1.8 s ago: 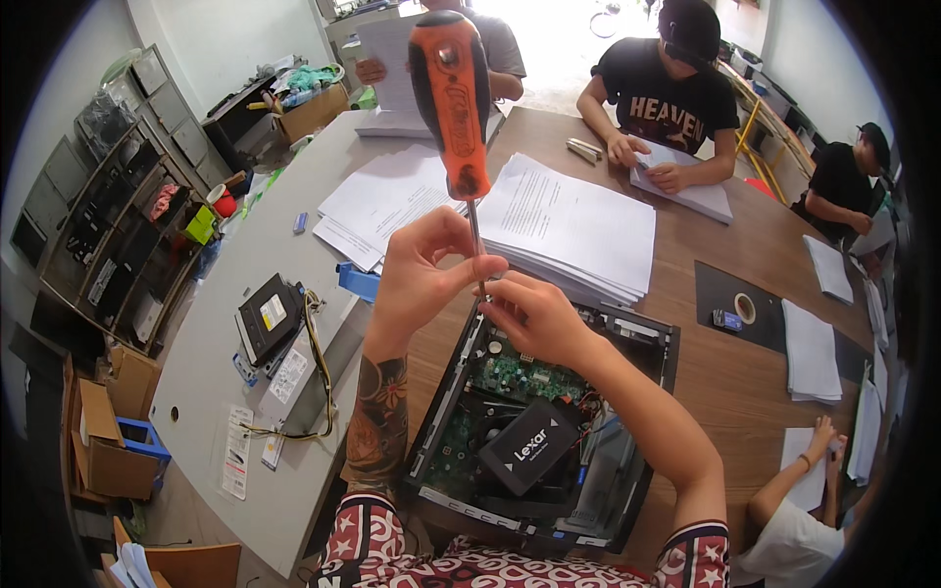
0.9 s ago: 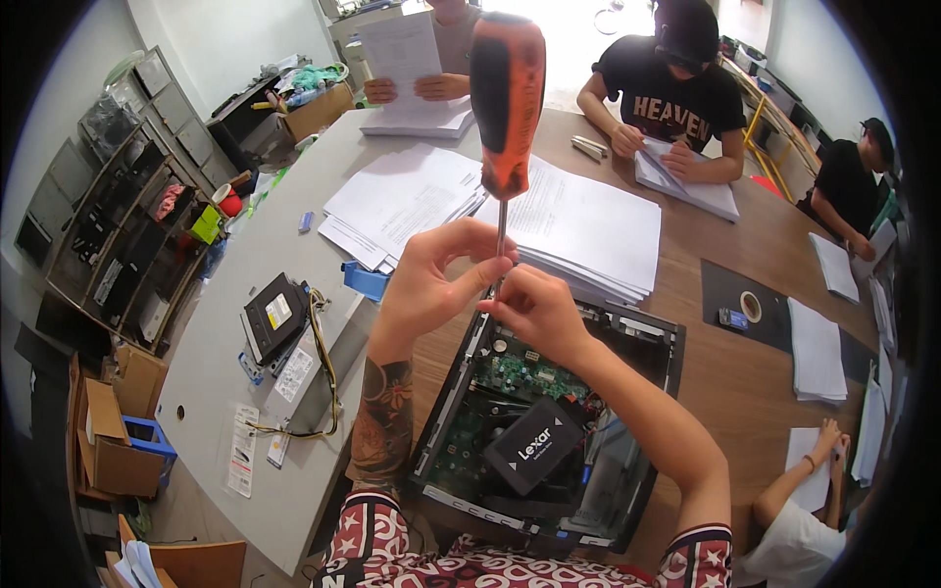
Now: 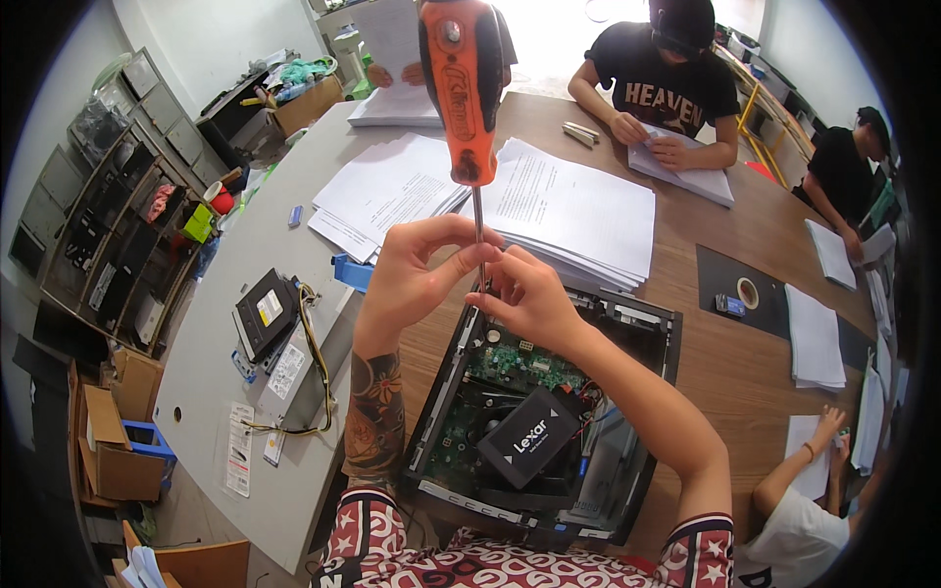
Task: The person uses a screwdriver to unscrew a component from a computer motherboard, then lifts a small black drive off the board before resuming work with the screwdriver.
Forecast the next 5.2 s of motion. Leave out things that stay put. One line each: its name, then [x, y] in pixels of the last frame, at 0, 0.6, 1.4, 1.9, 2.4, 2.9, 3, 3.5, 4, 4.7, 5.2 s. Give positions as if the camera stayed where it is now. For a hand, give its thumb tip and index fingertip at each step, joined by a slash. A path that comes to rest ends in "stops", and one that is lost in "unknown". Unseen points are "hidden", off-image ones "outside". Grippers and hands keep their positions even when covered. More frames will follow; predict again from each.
orange and black screwdriver: [469, 126] [472, 125] [459, 121] [455, 135] [391, 170] [446, 126] [441, 125] [422, 138] [403, 143] [404, 176] [435, 144]
left hand: [489, 251]/[494, 239] [481, 250]/[495, 246] [312, 439]/[321, 447] [433, 586]/outside [460, 555]/[460, 571] [457, 554]/[457, 568] [457, 554]/[457, 568] [453, 559]/[454, 571] [431, 574]/[432, 582] [456, 264]/[477, 225] [471, 236]/[469, 218]
right hand: [473, 300]/[485, 287] [476, 296]/[484, 285] [471, 291]/[483, 290] [474, 295]/[487, 294] [466, 304]/[476, 302] [472, 291]/[487, 292] [472, 291]/[487, 292] [469, 297]/[484, 298] [466, 297]/[477, 296] [458, 308]/[465, 299] [469, 302]/[473, 292]

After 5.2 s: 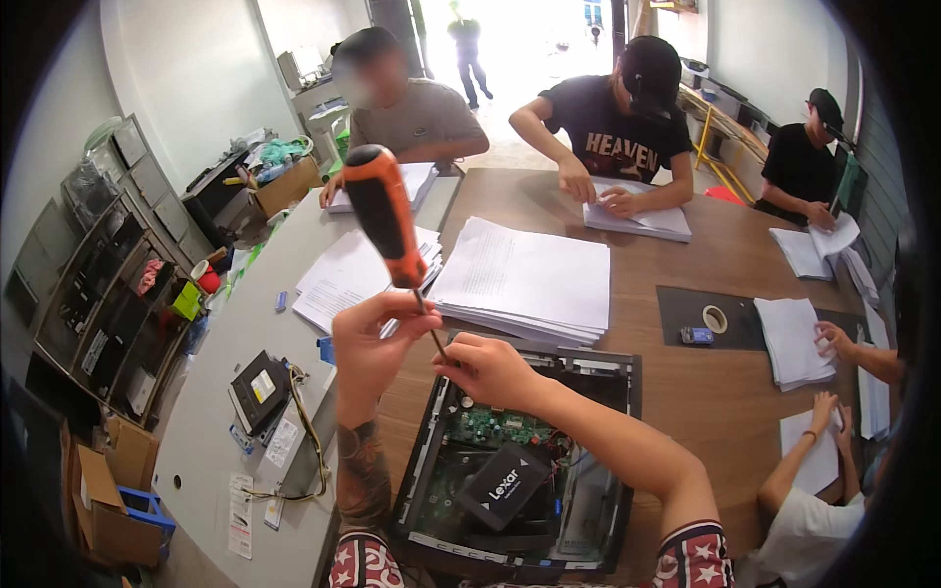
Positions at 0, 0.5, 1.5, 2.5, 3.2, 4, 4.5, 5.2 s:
orange and black screwdriver: [394, 240] [408, 249] [416, 235] [383, 249] [396, 234] [411, 216] stops
left hand: [430, 318]/[426, 303] [433, 333]/[450, 311] [442, 332]/[445, 307] [433, 335]/[440, 302] [448, 331]/[418, 324] [422, 310]/[423, 297] [459, 321]/[439, 299] [458, 329]/[432, 311]

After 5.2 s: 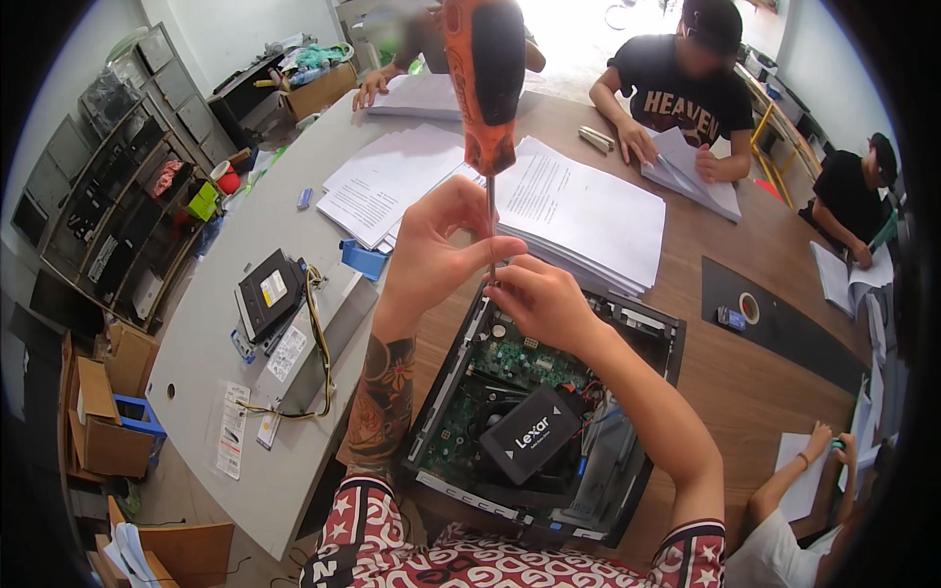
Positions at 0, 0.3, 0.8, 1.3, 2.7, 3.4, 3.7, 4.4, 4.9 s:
orange and black screwdriver: [490, 115] [470, 121] [456, 115] [484, 110] [503, 126] [505, 130] [506, 125] [515, 128] [498, 125]
left hand: [519, 246]/[493, 220] [520, 244]/[490, 222] [504, 235]/[485, 217] [498, 229]/[498, 213] [507, 238]/[520, 218] [511, 244]/[512, 223] [511, 239]/[527, 226] [511, 242]/[523, 231] [504, 238]/[518, 229]

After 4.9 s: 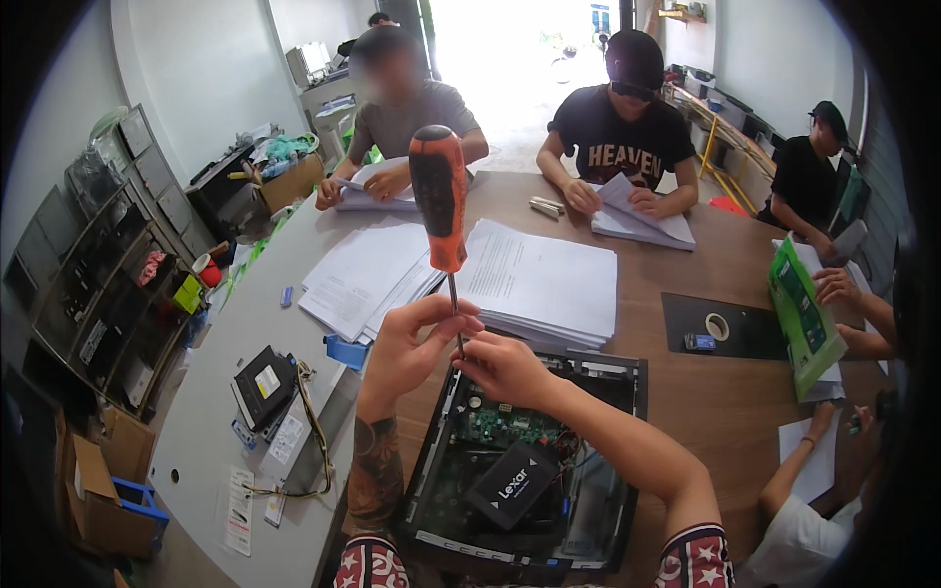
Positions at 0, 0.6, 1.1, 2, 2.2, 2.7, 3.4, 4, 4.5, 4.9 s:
orange and black screwdriver: [444, 222] [451, 223] [433, 226] [435, 236] [436, 235] [409, 239] [456, 246] [438, 239] stops
left hand: [460, 322]/[472, 311] [464, 323]/[475, 313] [458, 326]/[460, 321] [459, 329]/[463, 317] [462, 328]/[459, 318] [458, 328]/[459, 303] [465, 331]/[472, 318] [455, 327]/[459, 312] stops

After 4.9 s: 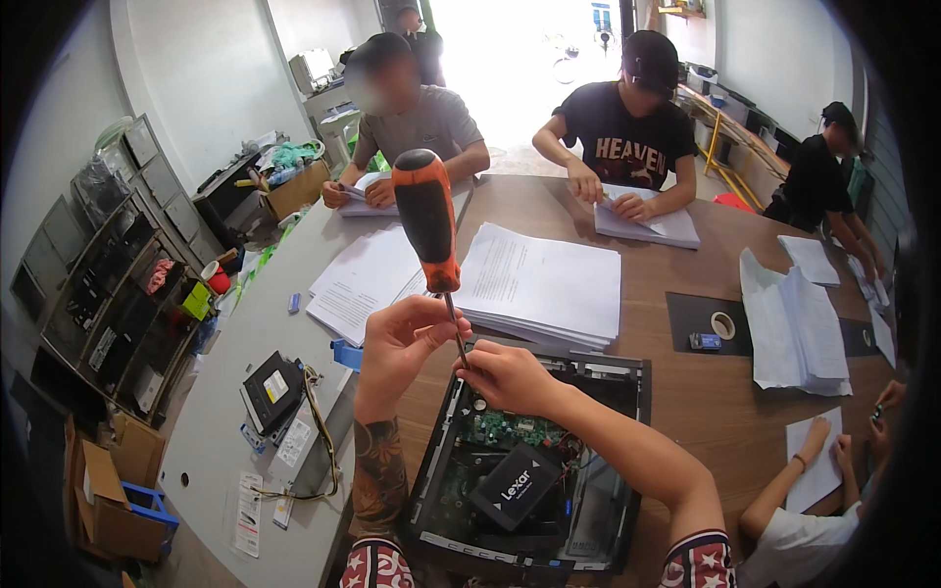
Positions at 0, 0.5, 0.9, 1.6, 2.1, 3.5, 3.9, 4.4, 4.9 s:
orange and black screwdriver: [434, 243] [438, 244] [431, 236] [434, 243] [426, 236] [473, 210] [461, 212] [402, 218] [391, 220]
left hand: [453, 328]/[454, 313] [459, 332]/[461, 313] [467, 334]/[455, 320] [466, 337]/[467, 326] [466, 330]/[454, 320] [476, 328]/[462, 295] [471, 318]/[453, 284] [461, 321]/[450, 302] [459, 324]/[454, 294]

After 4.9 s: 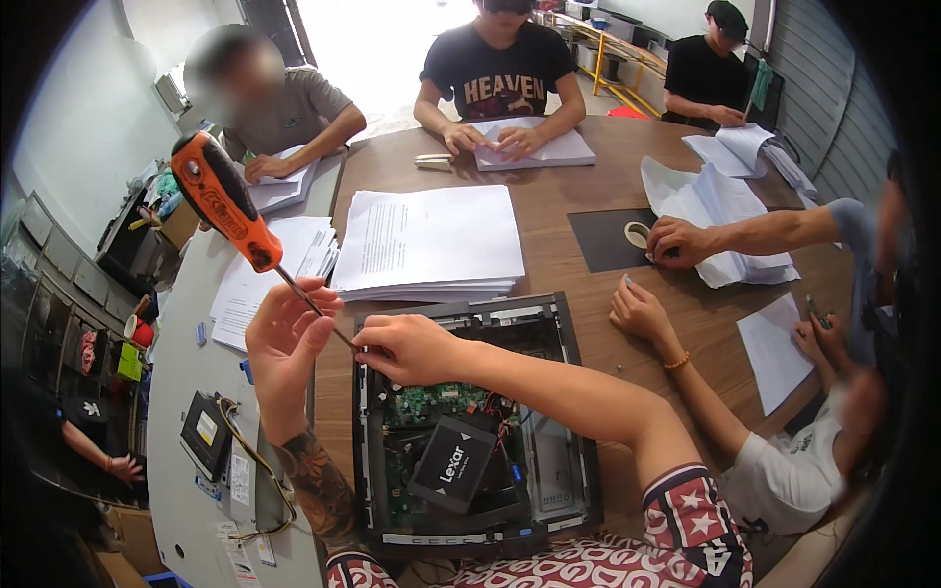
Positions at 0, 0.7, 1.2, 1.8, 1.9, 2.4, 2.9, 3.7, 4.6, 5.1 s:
orange and black screwdriver: [241, 223] [239, 234] [242, 233] [245, 258] [248, 245] [301, 226] [279, 244] [287, 244] [266, 236] [259, 235]
left hand: [332, 314]/[319, 283] [333, 313]/[319, 290] [324, 314]/[314, 298] [328, 336]/[346, 308] [330, 334]/[340, 316] [351, 325]/[343, 306] [347, 331]/[335, 319] [344, 331]/[329, 306] [339, 312]/[310, 298] [339, 314]/[333, 299]

